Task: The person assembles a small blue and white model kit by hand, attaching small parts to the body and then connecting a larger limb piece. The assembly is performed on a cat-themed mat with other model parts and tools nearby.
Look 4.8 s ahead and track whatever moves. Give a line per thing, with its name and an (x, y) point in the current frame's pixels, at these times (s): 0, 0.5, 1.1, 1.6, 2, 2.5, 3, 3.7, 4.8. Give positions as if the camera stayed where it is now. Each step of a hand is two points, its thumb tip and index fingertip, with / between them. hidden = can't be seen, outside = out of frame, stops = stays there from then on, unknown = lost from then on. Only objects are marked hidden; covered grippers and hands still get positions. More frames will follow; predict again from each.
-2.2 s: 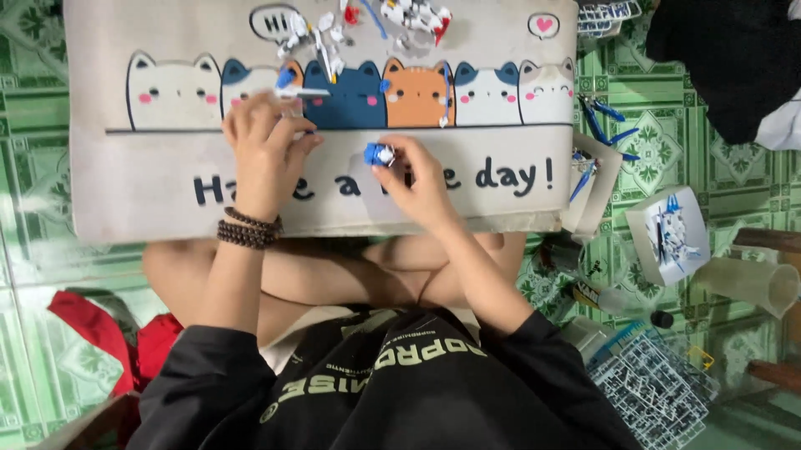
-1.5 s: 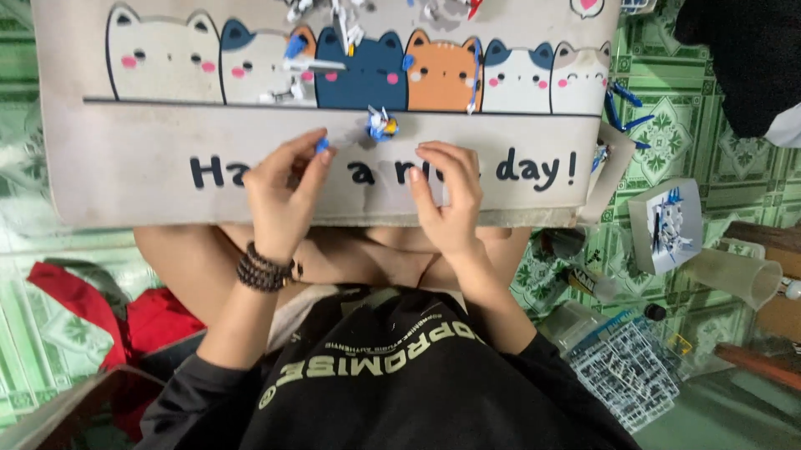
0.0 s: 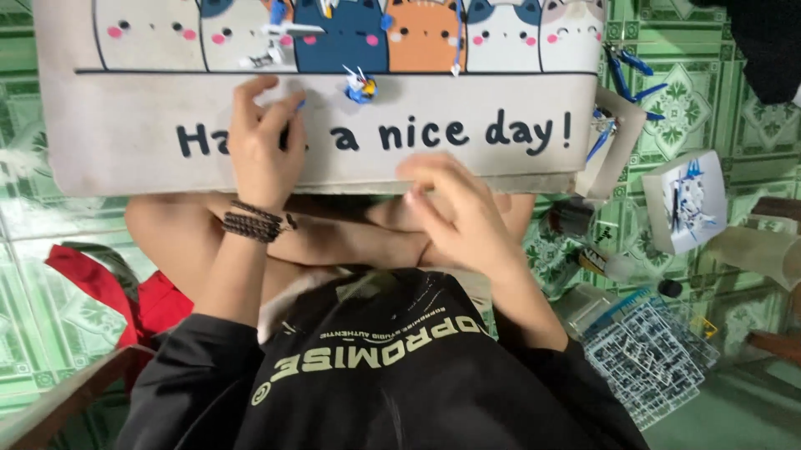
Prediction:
blue and white model torso with head: (360, 86) (365, 83) (387, 84) (395, 67) (393, 66) (390, 69) (388, 75) (400, 166) (405, 195)
small blue armor cap: (299, 105) (290, 86) (279, 64) (278, 63) (276, 61) (275, 58) stops
tiny yellow part: hidden hidden hidden hidden hidden hidden hidden (363, 108) (384, 150)
left hand: (294, 118)/(298, 93) (284, 111)/(279, 56) (279, 107)/(277, 66) (287, 105)/(293, 76) (281, 48)/outside unknown
right hand: (404, 205)/(396, 174) (347, 96)/(359, 61) (377, 90)/(383, 58) (394, 72)/(399, 34) (390, 74)/(403, 32) (385, 78)/(398, 32) (382, 82)/(393, 40) (395, 169)/(404, 107) (390, 198)/(402, 146)

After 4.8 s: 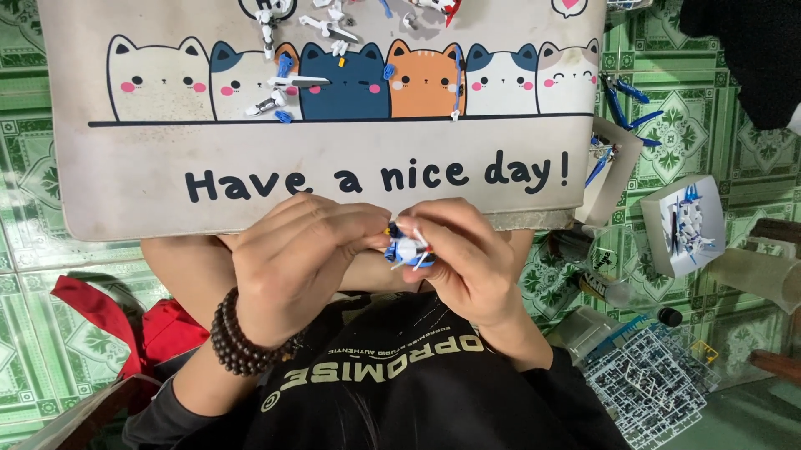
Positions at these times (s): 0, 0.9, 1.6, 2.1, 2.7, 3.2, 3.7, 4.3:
blue and white model torso with head: (408, 249) (408, 264) (406, 260) (408, 248) (392, 143) (391, 141) (391, 142) (399, 141)
tiny yellow part: (387, 231) (374, 249) (377, 240) (366, 222) (340, 138) (324, 90) hidden hidden
left hand: (381, 233)/(376, 223) (371, 264)/(374, 240) (368, 239)/(390, 243) (359, 223)/(378, 227) (323, 106)/(322, 115) (324, 98)/(322, 88) (325, 84)/(325, 87) (314, 84)/(308, 81)
right hand: (393, 268)/(404, 220) (403, 286)/(413, 236) (406, 292)/(426, 241) (411, 280)/(429, 226) (384, 155)/(398, 135) (389, 159)/(399, 132) (390, 161)/(401, 133) (399, 159)/(412, 130)

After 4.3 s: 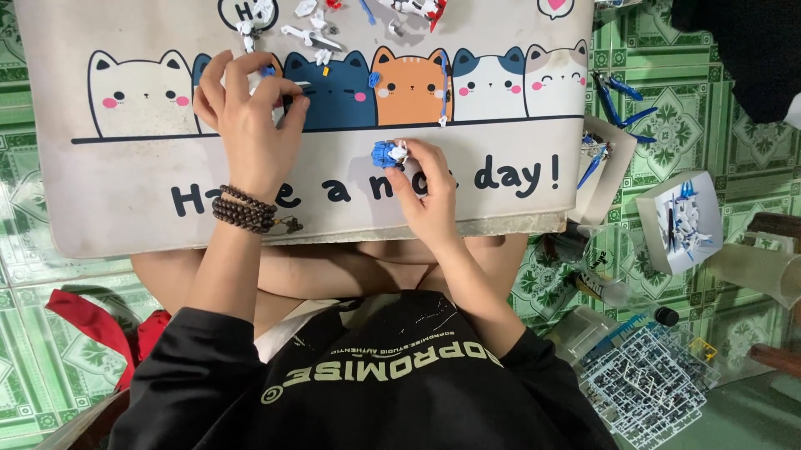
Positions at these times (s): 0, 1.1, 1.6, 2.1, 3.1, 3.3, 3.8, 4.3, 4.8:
blue and white model torso with head: (388, 154) (395, 157) (400, 151) (384, 152) (388, 146) (387, 155) (412, 166) (401, 226) (397, 252)
small white shoulder armor: hidden hidden hidden hidden (266, 2) (271, 2) (312, 110) (367, 254) (375, 282)
right hand: (389, 171)/(400, 143) (402, 175)/(410, 136) (399, 167)/(415, 131) (386, 171)/(399, 138) (378, 167)/(391, 148) (388, 176)/(392, 162) (408, 192)/(425, 169) (398, 256)/(418, 221) (403, 274)/(398, 235)

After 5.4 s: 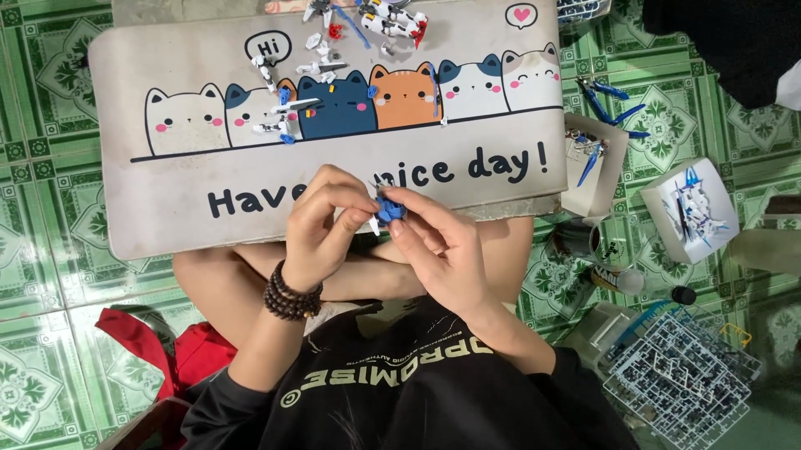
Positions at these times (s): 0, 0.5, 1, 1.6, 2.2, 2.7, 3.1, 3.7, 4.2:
blue and white model torso with head: (390, 209) (390, 212) (387, 213) (397, 202) (397, 218) (398, 217) (390, 222) (410, 188) (382, 140)
small white shoulder armor: (374, 225) (372, 227) (364, 223) (386, 198) (393, 208) (394, 206) (384, 210) (313, 122) (313, 122)
left hand: (365, 211)/(377, 208) (361, 212)/(371, 213) (355, 201)/(377, 204) (379, 205)/(393, 183) (388, 215)/(399, 197) (378, 211)/(396, 197) (365, 210)/(381, 205) (298, 123)/(296, 105) (327, 121)/(259, 71)
right hand: (397, 228)/(391, 197) (397, 233)/(390, 199) (397, 229)/(392, 202) (408, 199)/(398, 188) (412, 207)/(393, 199) (395, 227)/(391, 200) (388, 232)/(384, 211) (402, 209)/(412, 174) (371, 176)/(387, 126)

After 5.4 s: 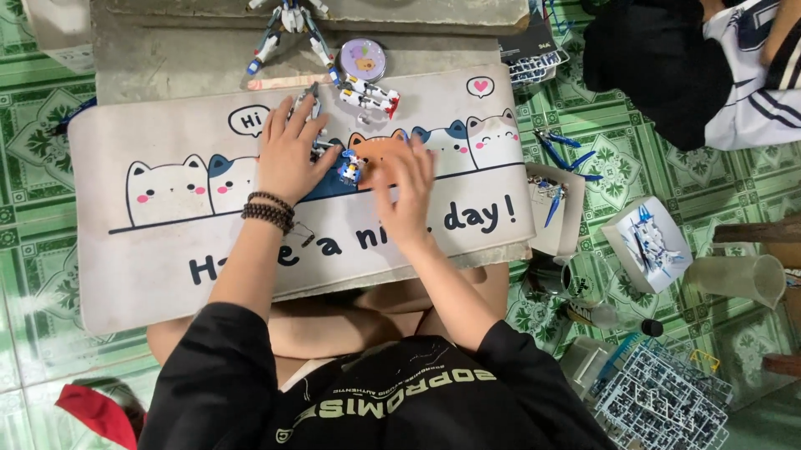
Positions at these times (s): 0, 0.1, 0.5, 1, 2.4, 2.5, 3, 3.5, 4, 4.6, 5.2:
blue and white model torso with head: (352, 169) (351, 169) (351, 169) (351, 177) (344, 198) stops
long white pointed part: hidden hidden hidden hidden (312, 195) (311, 189) (292, 181) (292, 181) (293, 184) (300, 150) (310, 105)
small red part: hidden hidden (313, 175) hidden (331, 174) stops
left hand: (338, 146)/(322, 118) (336, 154)/(325, 128) (337, 192)/(315, 148) (358, 214)/(330, 161) (339, 205)/(313, 150) (332, 200)/(313, 148) (273, 128)/(283, 112) (286, 178)/(276, 163) (259, 178)/(280, 174) (292, 192)/(281, 191) (301, 115)/(295, 98)
right hand: (374, 172)/(382, 155) (394, 164)/(402, 143) (389, 180)/(390, 156) (373, 178)/(357, 147) (329, 132)/(315, 132) (328, 128)/(311, 128) (322, 141)/(315, 142) (334, 161)/(328, 151) (328, 154)/(334, 149) (325, 153)/(327, 154) (341, 133)/(332, 120)

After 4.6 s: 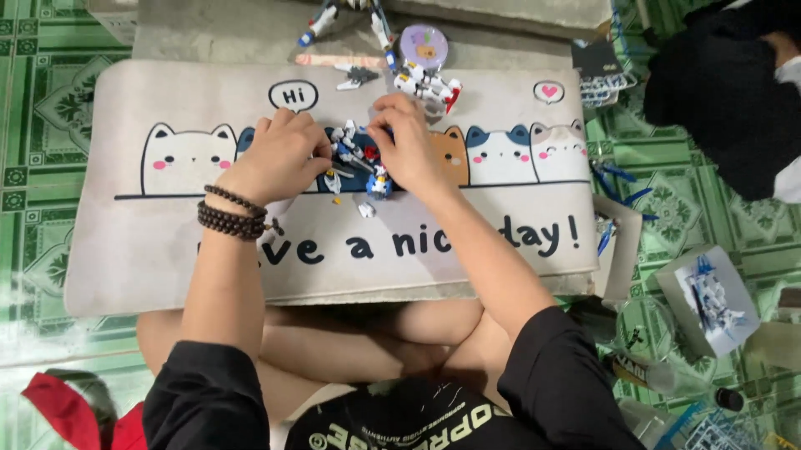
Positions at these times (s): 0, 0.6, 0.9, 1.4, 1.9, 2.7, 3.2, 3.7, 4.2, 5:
long white pointed part: (347, 113) (368, 58) (378, 83) (386, 82) (378, 96) (388, 105) stops
long thin blue strip: hidden (390, 91) (414, 92) (402, 85) (394, 107) (394, 106) (395, 103) stops
left hand: (327, 166)/(316, 163) (355, 72)/(353, 51) (359, 85)/(371, 73) (368, 89)/(382, 82) (378, 95)/(377, 103) (385, 109)/(387, 109) (385, 115)/(385, 110) (385, 117)/(386, 112) (387, 107)/(383, 106) (386, 105)/(382, 101)
right hand: (369, 128)/(372, 130) (394, 102)/(386, 87) (420, 87)/(412, 76) (409, 92)/(403, 85) (403, 95)/(395, 85) (401, 93)/(396, 90) stops

